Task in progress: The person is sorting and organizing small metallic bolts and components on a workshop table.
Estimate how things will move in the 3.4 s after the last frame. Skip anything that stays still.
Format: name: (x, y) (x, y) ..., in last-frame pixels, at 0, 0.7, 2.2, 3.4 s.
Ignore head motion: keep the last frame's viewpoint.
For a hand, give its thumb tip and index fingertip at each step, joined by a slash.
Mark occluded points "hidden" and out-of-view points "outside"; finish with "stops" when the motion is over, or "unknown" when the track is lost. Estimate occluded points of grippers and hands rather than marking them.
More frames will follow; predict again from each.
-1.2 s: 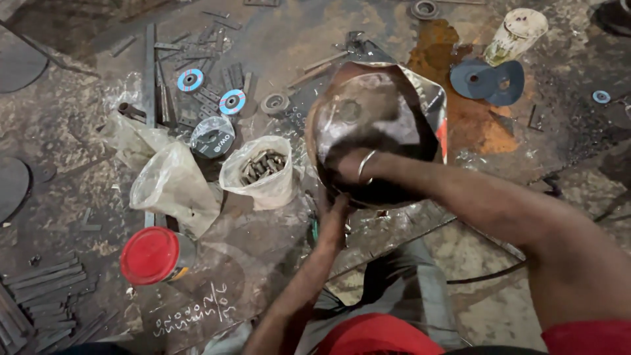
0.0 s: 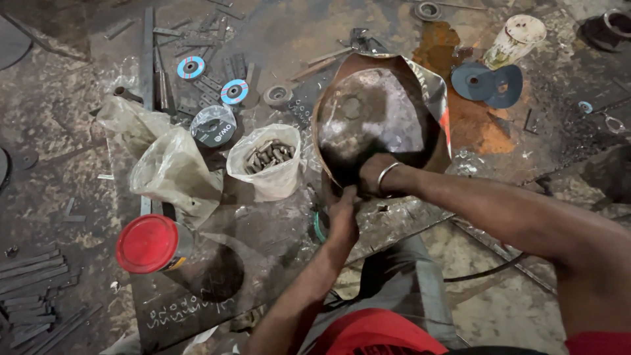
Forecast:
left hand: (353, 187)/(326, 169) (357, 189)/(328, 170) (356, 187)/(327, 169) (355, 170)/(329, 159)
right hand: (363, 191)/(370, 184) (370, 187)/(380, 182) (366, 188)/(372, 184) (248, 147)/(253, 135)

